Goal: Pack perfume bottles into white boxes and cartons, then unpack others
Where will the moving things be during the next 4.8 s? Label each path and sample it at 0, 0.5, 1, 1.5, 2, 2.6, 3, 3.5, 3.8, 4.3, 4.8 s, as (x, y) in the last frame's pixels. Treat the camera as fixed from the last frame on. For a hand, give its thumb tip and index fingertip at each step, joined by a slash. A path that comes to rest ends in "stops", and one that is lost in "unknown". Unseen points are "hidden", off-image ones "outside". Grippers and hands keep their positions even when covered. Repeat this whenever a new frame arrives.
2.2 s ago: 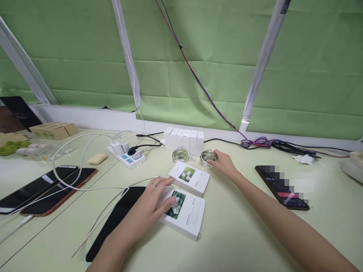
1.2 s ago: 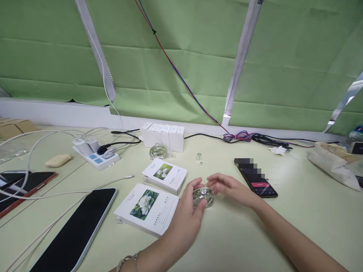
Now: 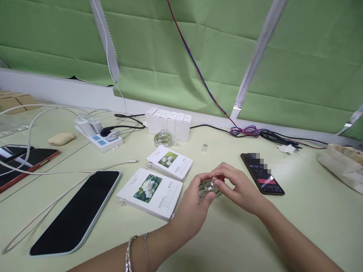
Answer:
round glass perfume bottle: (208, 190) (211, 190) (210, 190) (210, 190) (209, 189) (210, 189) (210, 189) (211, 189) (211, 189) (210, 182) (212, 175)
round glass perfume bottle: (163, 139) (163, 139) (163, 139) (163, 139) (163, 139) (163, 139) (163, 139) (163, 139) (162, 139) (169, 141) (213, 207)
left hand: (215, 191)/(215, 178) (215, 193)/(215, 178) (213, 193)/(214, 177) (214, 192)/(216, 178) (214, 192)/(215, 178) (214, 192)/(212, 180) (214, 192)/(212, 180) (206, 179)/(204, 156) (160, 138)/(157, 128) (169, 148)/(163, 142) (213, 209)/(212, 208)
right hand: (216, 181)/(209, 181) (218, 177)/(212, 182) (216, 182)/(213, 183) (216, 184)/(213, 184) (216, 184)/(215, 185) (203, 151)/(206, 142) (204, 155)/(202, 152) (199, 148)/(201, 144) (212, 144)/(210, 141) (216, 187)/(213, 182) (216, 182)/(214, 175)

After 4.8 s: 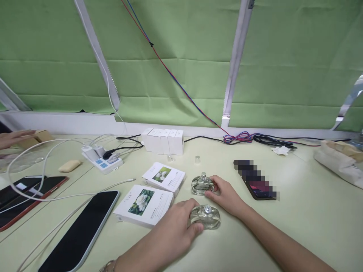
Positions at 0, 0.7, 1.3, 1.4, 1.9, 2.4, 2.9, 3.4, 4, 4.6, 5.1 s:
round glass perfume bottle: (205, 218) (206, 215) (206, 214) (205, 214) (206, 214) (206, 213) (210, 213) stops
left hand: (200, 219)/(200, 218) (180, 162)/(178, 160) (194, 185)/(198, 185) (199, 198)/(205, 198) (204, 201)/(214, 199) (206, 202)/(215, 200) (208, 212)/(216, 200) (205, 214)/(216, 198) stops
right hand: (208, 192)/(206, 185) (208, 191)/(206, 186) (207, 223)/(202, 201) (205, 221)/(201, 202) (205, 220)/(201, 202) (204, 222)/(199, 202) (204, 221)/(201, 206) (204, 220)/(201, 206) (204, 218)/(200, 205) (205, 219)/(202, 207) (207, 220)/(202, 208)

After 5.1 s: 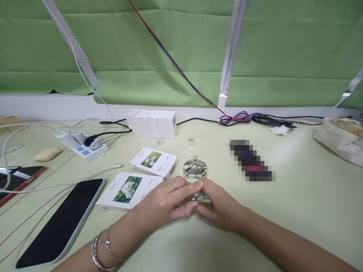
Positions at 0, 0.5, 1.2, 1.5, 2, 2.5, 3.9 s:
round glass perfume bottle: (199, 199) (198, 199) (188, 201) (187, 201) (186, 201) (190, 203) (198, 201)
left hand: (192, 201)/(204, 185) (193, 200)/(204, 183) (197, 209)/(195, 175) (197, 209)/(197, 181) (197, 207)/(199, 189) (161, 141)/(161, 136) (198, 211)/(207, 181)
right hand: (196, 206)/(192, 194) (204, 198)/(197, 181) (195, 193)/(193, 193) (194, 193)/(195, 197) (194, 195)/(194, 192) (212, 196)/(202, 177) (221, 168)/(212, 167)

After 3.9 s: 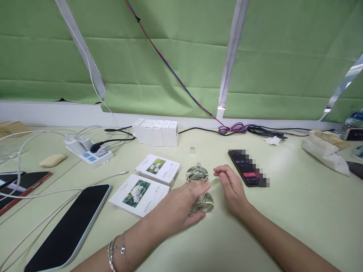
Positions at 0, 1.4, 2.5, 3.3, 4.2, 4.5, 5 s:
round glass perfume bottle: (197, 175) (196, 176) (197, 167) stops
white perfume box with dark green flower picture: (140, 196) (140, 196) (138, 203) (138, 202) (121, 206) stops
clear perfume cap: (192, 150) (199, 164) (199, 155) stops
clear perfume cap: (163, 151) (163, 151) (163, 151) (207, 187) (205, 179) stops
left hand: (203, 213)/(211, 185) (195, 214)/(205, 188) (126, 191)/(124, 187) (134, 188)/(129, 181) (152, 165)/(147, 169) (152, 164)/(148, 163) (153, 163)/(150, 162)
right hand: (222, 173)/(214, 173) (195, 180)/(198, 162) (219, 189)/(212, 175) (205, 199)/(200, 197) (204, 190)/(203, 193) (204, 190)/(202, 192) (200, 198)/(202, 195)

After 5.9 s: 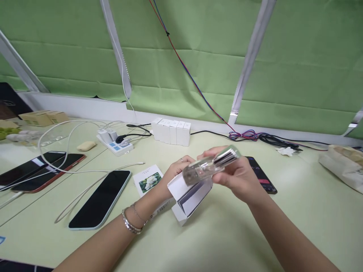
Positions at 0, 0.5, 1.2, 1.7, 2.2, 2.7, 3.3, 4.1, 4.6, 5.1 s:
round glass perfume bottle: (201, 171) (189, 200) (190, 207) (187, 206) hidden hidden hidden hidden hidden hidden
white perfume box with light green flower picture: (187, 193) (183, 199) (183, 204) (181, 202) (187, 200) (195, 203) (192, 204) (192, 203) (195, 202) (195, 201)
clear perfume cap: (228, 156) (202, 186) (195, 195) (191, 201) hidden hidden hidden hidden hidden hidden
left hand: (197, 177)/(194, 178) (196, 184)/(185, 185) (196, 184)/(184, 190) (196, 184)/(182, 188) (157, 195)/(155, 187) (180, 214)/(188, 209) (178, 205)/(187, 202) (179, 204)/(187, 202) (182, 203)/(190, 204) (179, 206)/(190, 205)
right hand: (214, 177)/(204, 160) (194, 204)/(189, 193) (197, 202)/(193, 205) (195, 206)/(195, 207) (202, 204)/(191, 198) (214, 198)/(208, 197) (209, 199)/(200, 197) (207, 199)/(201, 203) (207, 200)/(197, 205) (207, 199)/(197, 205)

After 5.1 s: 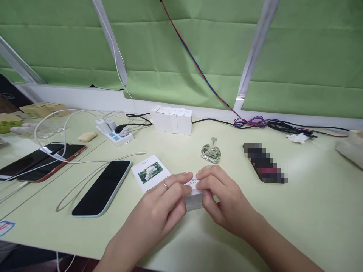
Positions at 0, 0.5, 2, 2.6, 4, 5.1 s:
white perfume box with light green flower picture: (193, 193) (192, 191) (195, 195) (193, 195) (191, 197) (189, 199)
left hand: (177, 197)/(189, 196) (182, 197)/(190, 194) (184, 196)/(192, 197) (175, 197)/(183, 192) (178, 204)/(179, 203) (175, 196)/(186, 190)
right hand: (207, 190)/(196, 197) (208, 188)/(198, 191) (204, 188)/(197, 188) (204, 184)/(198, 189) (200, 185)/(198, 194) (199, 190)/(194, 193)

